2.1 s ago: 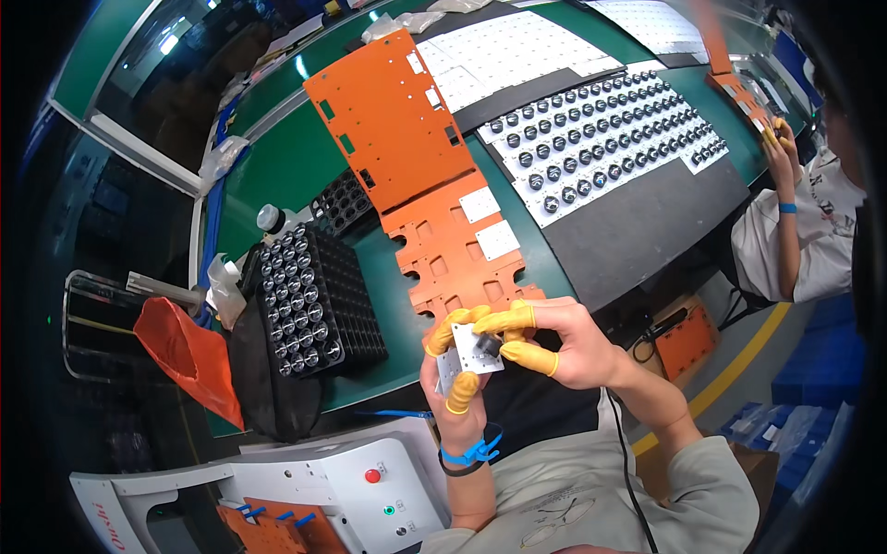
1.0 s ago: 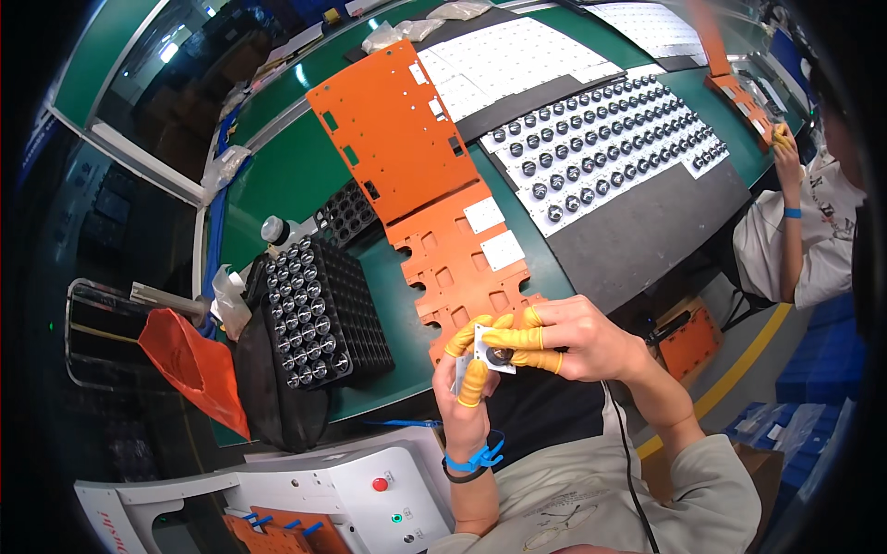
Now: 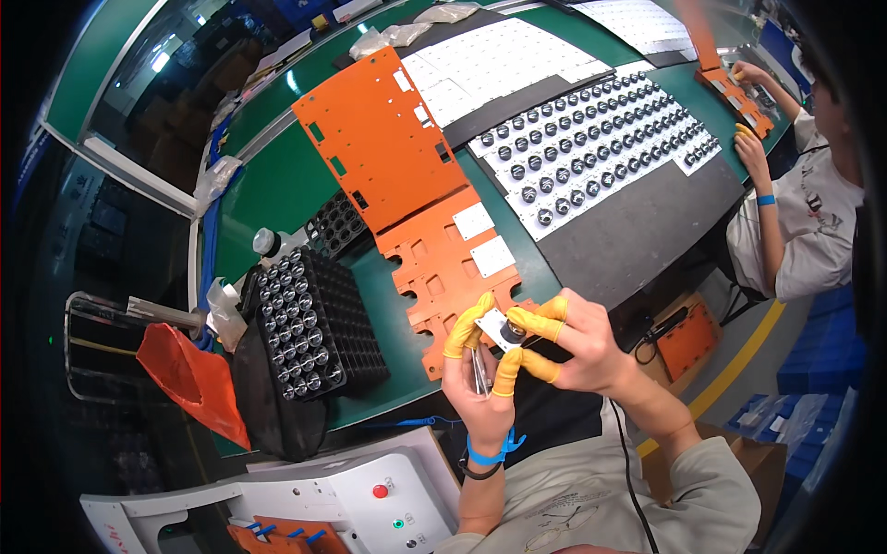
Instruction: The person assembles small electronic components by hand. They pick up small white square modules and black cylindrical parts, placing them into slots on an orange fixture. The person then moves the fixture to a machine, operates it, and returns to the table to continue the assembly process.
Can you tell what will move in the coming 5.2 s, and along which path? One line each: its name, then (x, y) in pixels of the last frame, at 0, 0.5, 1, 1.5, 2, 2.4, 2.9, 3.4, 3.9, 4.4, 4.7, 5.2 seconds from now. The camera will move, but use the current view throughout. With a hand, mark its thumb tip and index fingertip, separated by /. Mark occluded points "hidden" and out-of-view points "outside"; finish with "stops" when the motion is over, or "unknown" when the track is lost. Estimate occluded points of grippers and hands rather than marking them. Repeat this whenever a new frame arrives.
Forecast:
white square module: (500, 330) (530, 283) (515, 296) stops
white square module: hidden hidden hidden (430, 377) (426, 400) (429, 409) (432, 387) (453, 373) (467, 371) (465, 373) (493, 359) (489, 354)
black cylindrical part: hidden hidden hidden hidden hidden hidden (437, 367) (466, 368) (476, 368) (457, 371) (486, 352) (480, 352)
left hand: (517, 347)/(477, 310) (497, 334)/(463, 304) (468, 333)/(457, 309) (417, 360)/(432, 346) (428, 397)/(419, 367) (422, 406)/(415, 368) (426, 409)/(419, 354) (485, 392)/(426, 354) (502, 379)/(449, 350) (468, 391)/(445, 350) (486, 375)/(472, 341) (481, 355)/(463, 347)
right hand: (521, 352)/(517, 315) (536, 283)/(550, 282) (520, 288)/(546, 299) (520, 289)/(550, 297) (359, 355)/(366, 332) (336, 357)/(344, 342) (444, 382)/(434, 355) (479, 379)/(459, 352) (490, 379)/(480, 355) (492, 396)/(464, 361) (495, 363)/(480, 333) (495, 362)/(478, 329)

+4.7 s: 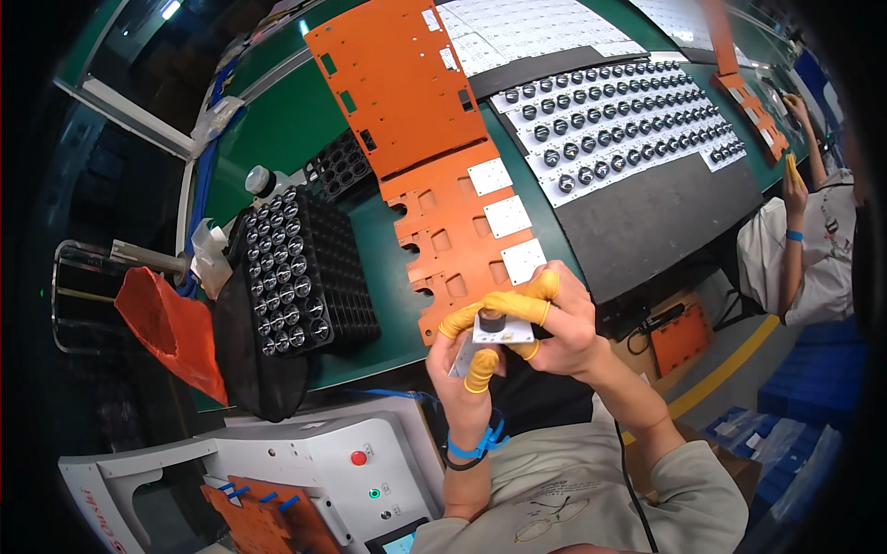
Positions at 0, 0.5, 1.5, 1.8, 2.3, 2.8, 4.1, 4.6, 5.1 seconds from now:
white square module: (502, 330) (496, 323) (426, 296) (432, 294) (431, 289) (430, 285) (433, 293) stops
black cylindrical part: hidden hidden hidden hidden hidden hidden (414, 339) (440, 335) (480, 326)
left hand: (492, 347)/(477, 307) (485, 323)/(466, 312) (414, 300)/(403, 304) (421, 299)/(412, 307) (431, 307)/(414, 300) (421, 312)/(402, 301) (507, 314)/(482, 271) (490, 322)/(468, 284) (469, 329)/(452, 296)
right hand: (499, 333)/(490, 299) (498, 333)/(485, 294) (537, 303)/(530, 272) (526, 309)/(516, 281) (365, 326)/(360, 298) (313, 287)/(313, 279) (424, 358)/(433, 323) (442, 359)/(451, 315) (482, 346)/(497, 301)

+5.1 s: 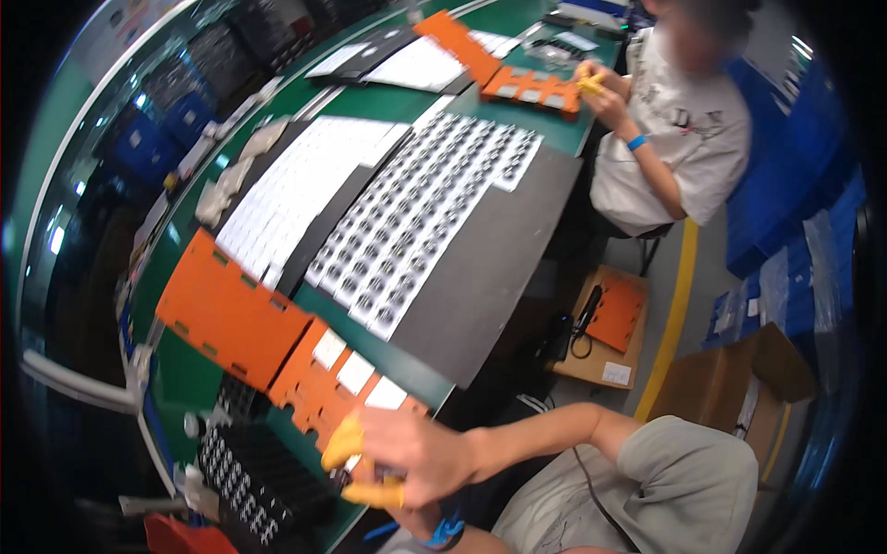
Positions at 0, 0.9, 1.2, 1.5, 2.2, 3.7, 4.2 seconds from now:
white square module: hidden (398, 447) (401, 447) (408, 446) (412, 447) (315, 430) (321, 423)
black cylindrical part: (341, 478) (395, 431) (402, 440) (410, 438) (408, 445) hidden hidden
left hand: (381, 464)/(360, 446) (421, 462)/(368, 428) (422, 462)/(380, 422) (422, 458)/(387, 417) (416, 455)/(387, 426) (310, 434)/(311, 444) (318, 429)/(318, 439)
right hand: (355, 487)/(338, 460) (413, 438)/(378, 420) (422, 445)/(383, 428) (429, 445)/(393, 428) (419, 454)/(387, 433) (677, 486)/(612, 524) (660, 490)/(604, 531)

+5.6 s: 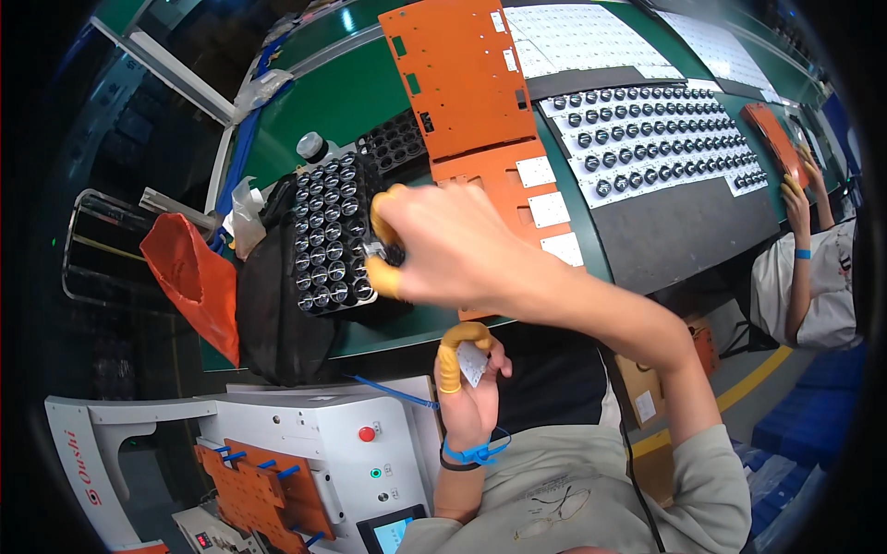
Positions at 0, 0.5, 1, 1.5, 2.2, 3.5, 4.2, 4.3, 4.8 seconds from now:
white square module: (471, 363) (487, 344) (495, 336) (487, 324) (493, 249) (436, 186) hidden hidden hidden
black cylindrical part: (392, 253) (499, 324) (510, 330) (494, 316) hidden hidden hidden hidden hidden
orange hinged fixture: (775, 143) (775, 143) (775, 143) (775, 143) (775, 143) (698, 251) (640, 370) (541, 419) outside
left hand: (434, 355)/(468, 320) (446, 341)/(483, 296) (481, 339)/(495, 298) (448, 312)/(488, 283) (492, 250)/(478, 240) (441, 190)/(412, 192) (534, 456)/(511, 379) (427, 496)/(412, 440) outside/(268, 536)
right hand: (392, 261)/(403, 239) (521, 335)/(501, 311) (532, 339)/(524, 319) (514, 347)/(511, 305) (587, 309)/(598, 262) (713, 277)/(699, 270) (694, 395)/(666, 351) (659, 381)/(619, 340) (333, 470)/(308, 460)

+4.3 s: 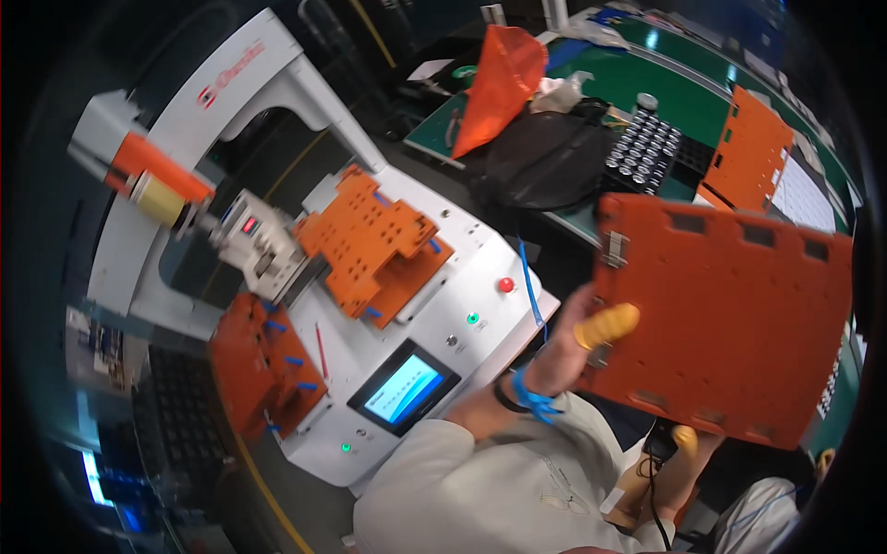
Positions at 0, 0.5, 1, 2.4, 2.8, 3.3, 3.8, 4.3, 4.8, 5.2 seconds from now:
orange hinged fixture with label: (737, 166) (737, 166) (737, 166) (737, 166) (737, 166) (741, 215) (725, 251) (719, 255) (699, 248) (713, 261)
orange hinged fixture: (718, 319) (423, 306) (348, 220) (348, 209) stops
orange hinged fixture: (243, 364) (243, 364) (243, 364) (243, 364) (245, 360) (246, 345) (235, 358) (237, 339) (141, 369) (225, 329)
left hand: (617, 315)/(629, 280) (324, 275)/(363, 260) (388, 307)/(314, 277) (343, 315)/(316, 305) (279, 412)/(287, 408) (257, 393)/(260, 393) (234, 384)/(221, 384) (242, 387)/(217, 398) (258, 422)/(234, 439) (270, 432)/(251, 401)
right hand: (743, 393)/(740, 350) (577, 242)/(536, 229) (417, 191)/(405, 190) (486, 362)/(480, 331) (529, 326)/(529, 315) (780, 149)/(802, 160) (743, 286)/(752, 269) (732, 273)/(730, 269) (720, 269)/(713, 263) (735, 279)/(731, 267)

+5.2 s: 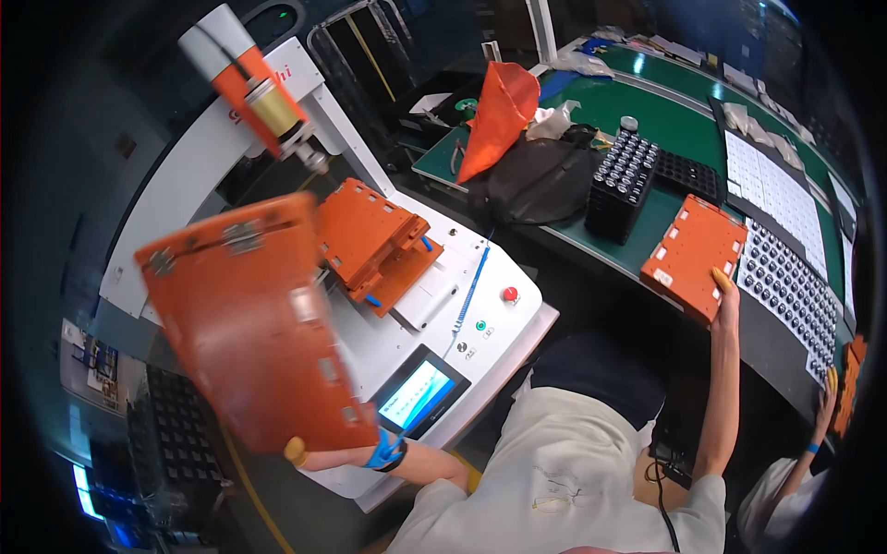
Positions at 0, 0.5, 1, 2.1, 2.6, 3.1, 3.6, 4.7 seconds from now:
orange hinged fixture with label: (694, 258) (765, 378) (766, 451) (768, 453) (752, 422) (615, 301) (291, 385) hidden
orange hinged fixture: (256, 325) (652, 284) (680, 282) (701, 237) stops
left hand: (295, 428)/(274, 401) (547, 328)/(569, 297) (634, 304)/(638, 293) (679, 285)/(647, 257) (687, 314)/(663, 271) (574, 421)/(574, 365) unknown
right hand: (717, 271)/(713, 262) (769, 432)/(783, 414) (761, 501)/(773, 480) (757, 494)/(777, 475) (753, 463)/(769, 443) (674, 337)/(663, 298) (299, 356)/(299, 361) (306, 349)/(312, 354)

